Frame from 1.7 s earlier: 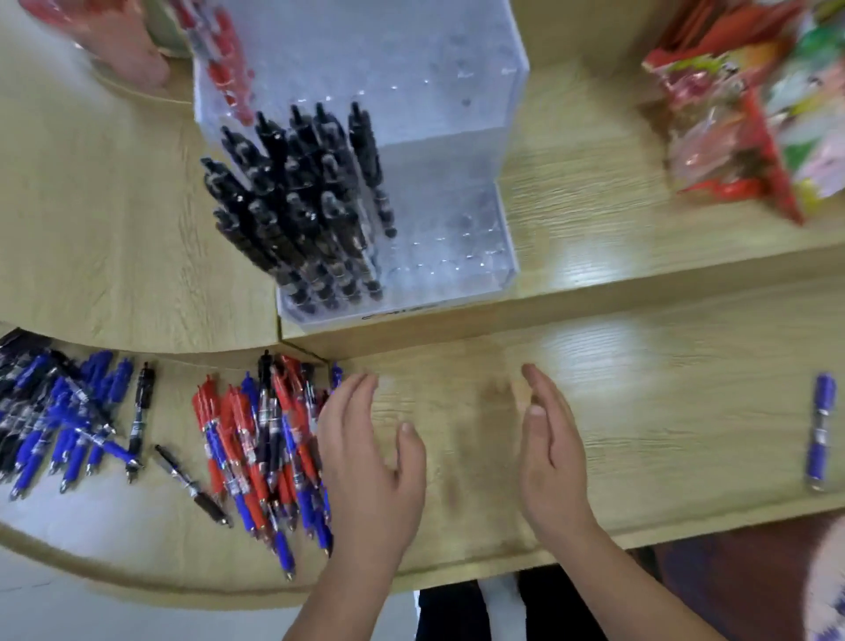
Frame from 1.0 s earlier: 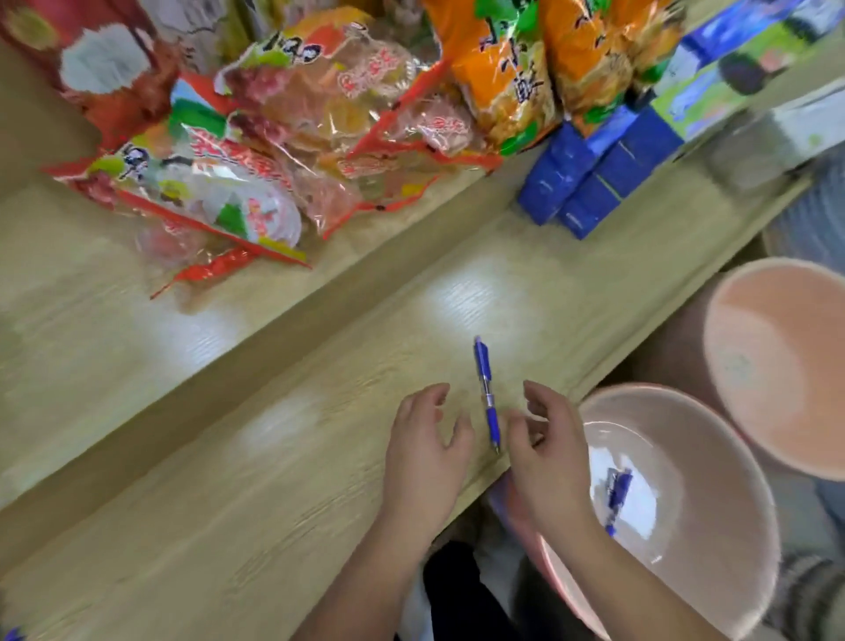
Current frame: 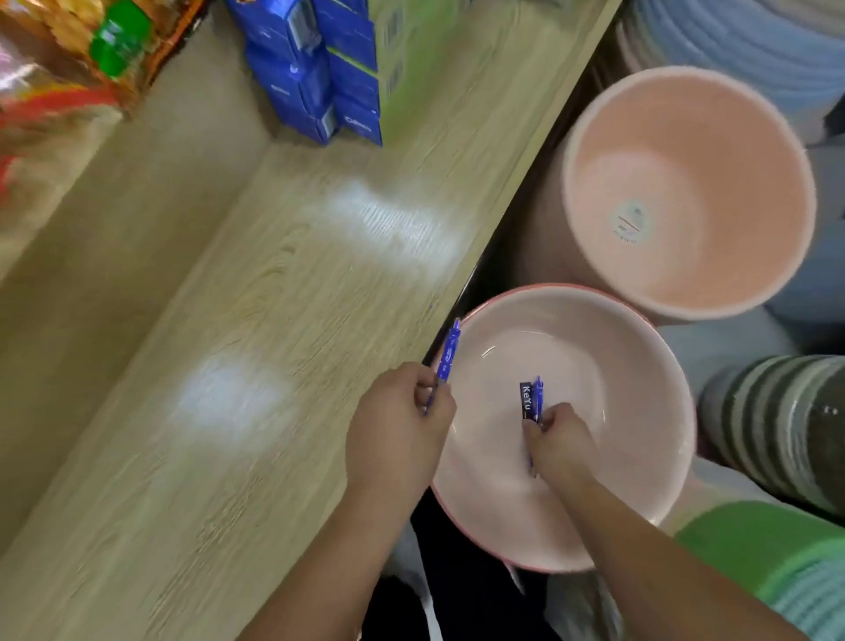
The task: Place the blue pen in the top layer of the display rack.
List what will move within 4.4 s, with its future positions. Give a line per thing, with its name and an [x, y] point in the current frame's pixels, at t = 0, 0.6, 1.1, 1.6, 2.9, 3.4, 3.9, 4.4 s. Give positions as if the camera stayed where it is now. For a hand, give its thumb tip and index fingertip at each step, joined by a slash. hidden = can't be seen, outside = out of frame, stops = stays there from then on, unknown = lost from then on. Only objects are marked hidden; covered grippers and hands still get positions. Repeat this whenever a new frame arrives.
blue pen: [444, 370] [159, 524] outside hidden hidden hidden hidden hidden
blue pen: [536, 416] [271, 459] outside outside hidden hidden hidden hidden
left hand: [443, 385]/[444, 392] [148, 532]/[169, 531] outside unknown
right hand: [529, 421]/[541, 427] [215, 503]/[199, 507] outside unknown

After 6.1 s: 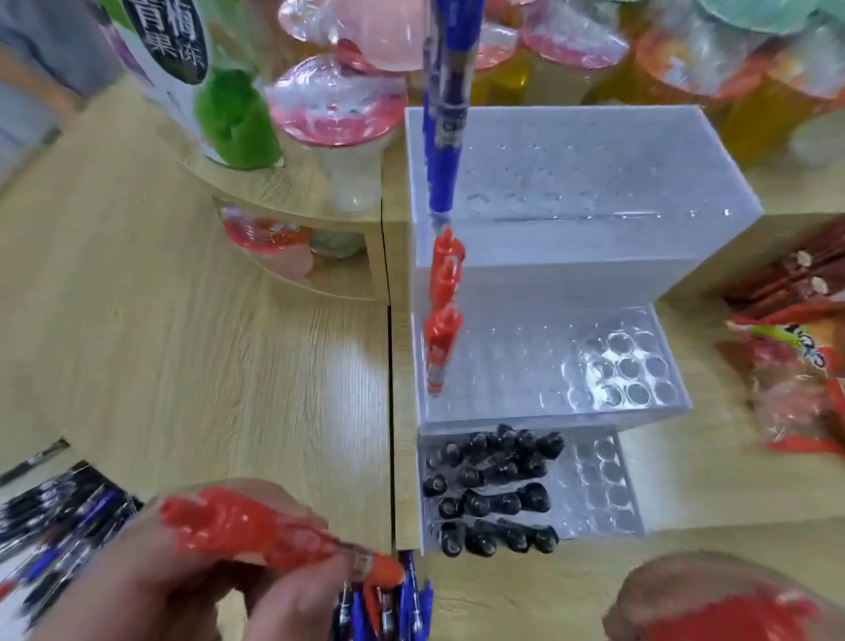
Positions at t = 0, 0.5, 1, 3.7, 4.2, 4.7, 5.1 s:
red pen: hidden hidden [536, 242] [472, 290] stops
black pen: hidden hidden hidden outside [599, 450] [554, 480] [570, 489]
black pen: hidden hidden hidden hidden hidden [594, 561] [638, 581]

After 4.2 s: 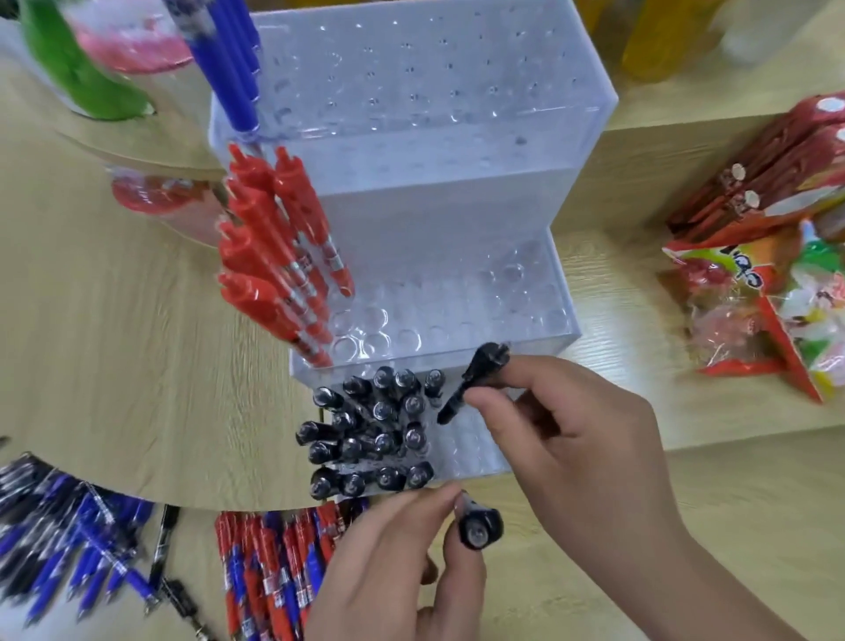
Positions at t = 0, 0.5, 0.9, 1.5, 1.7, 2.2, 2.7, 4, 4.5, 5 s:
black pen: [473, 382] [448, 418] [440, 424] [440, 424] [440, 424] [440, 424] [440, 424] [440, 424] [440, 424] hidden
black pen: hidden [488, 493] [510, 507] [468, 438] [454, 436] hidden hidden hidden hidden hidden
blue pen: hidden hidden hidden hidden hidden [343, 590] [352, 571] [645, 460] hidden hidden
black pen: hidden hidden hidden hidden hidden hidden [344, 556] [551, 507] hidden hidden
right hand: [472, 388]/[467, 384] [453, 426]/[452, 414] [478, 527]/[463, 482] [456, 448]/[453, 438] [452, 443]/[450, 441] [381, 580]/[398, 564] [347, 547]/[367, 551] [591, 529]/[576, 483] unknown

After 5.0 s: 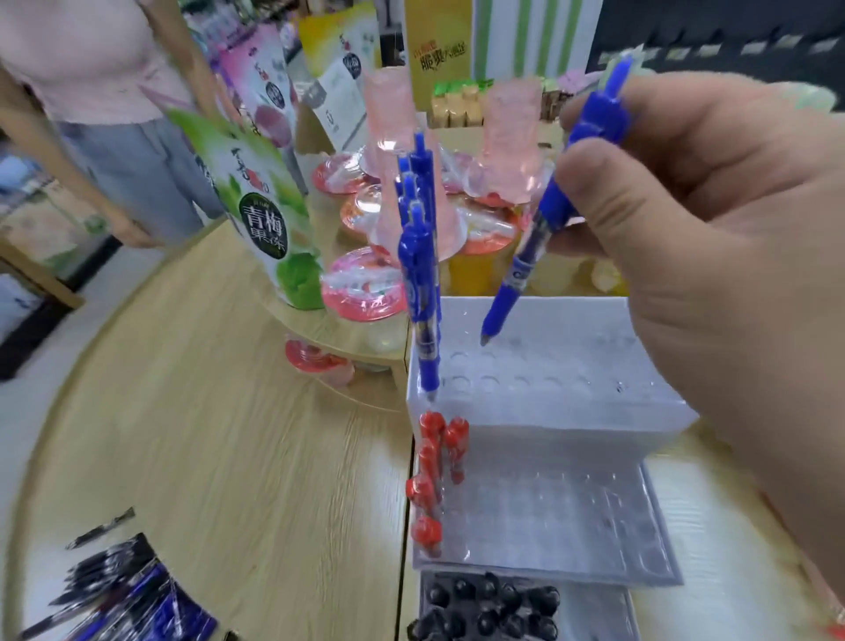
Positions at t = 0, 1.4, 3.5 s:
black pen: hidden [587, 548] outside

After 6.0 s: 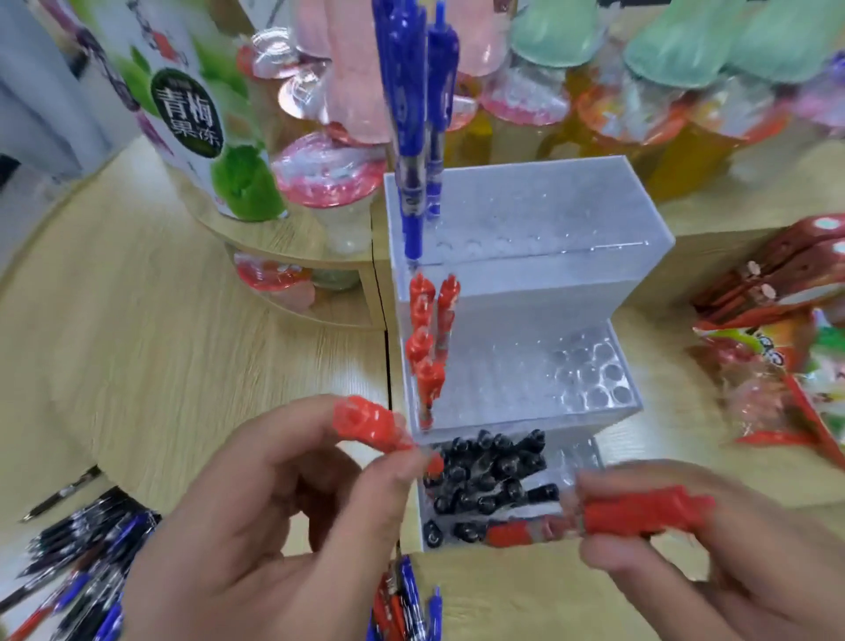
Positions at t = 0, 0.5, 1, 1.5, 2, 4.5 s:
red pen: hidden [501, 296] [445, 316] stops
red pen: hidden hidden [450, 347] [466, 354] [454, 363] [453, 351]

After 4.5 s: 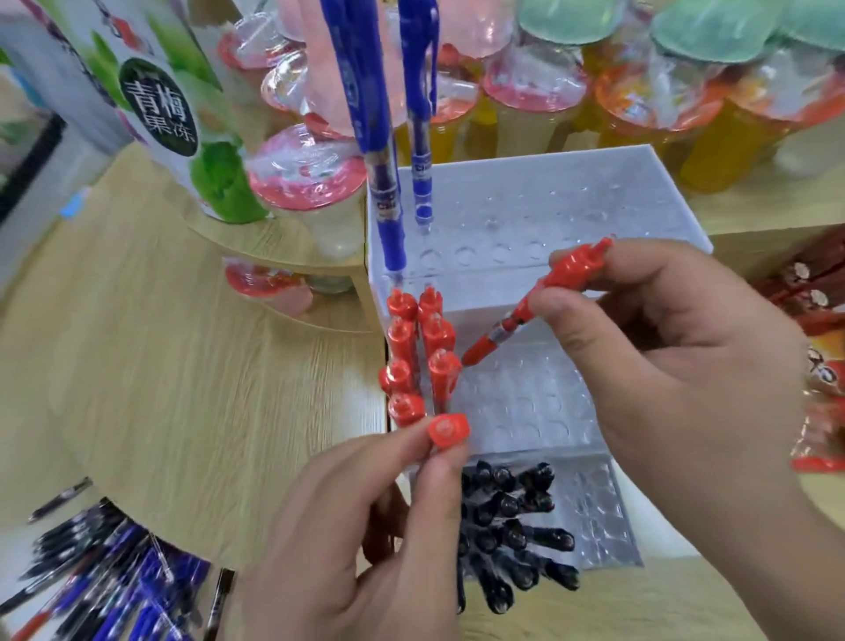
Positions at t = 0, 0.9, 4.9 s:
red pen: hidden [472, 307] [443, 306]

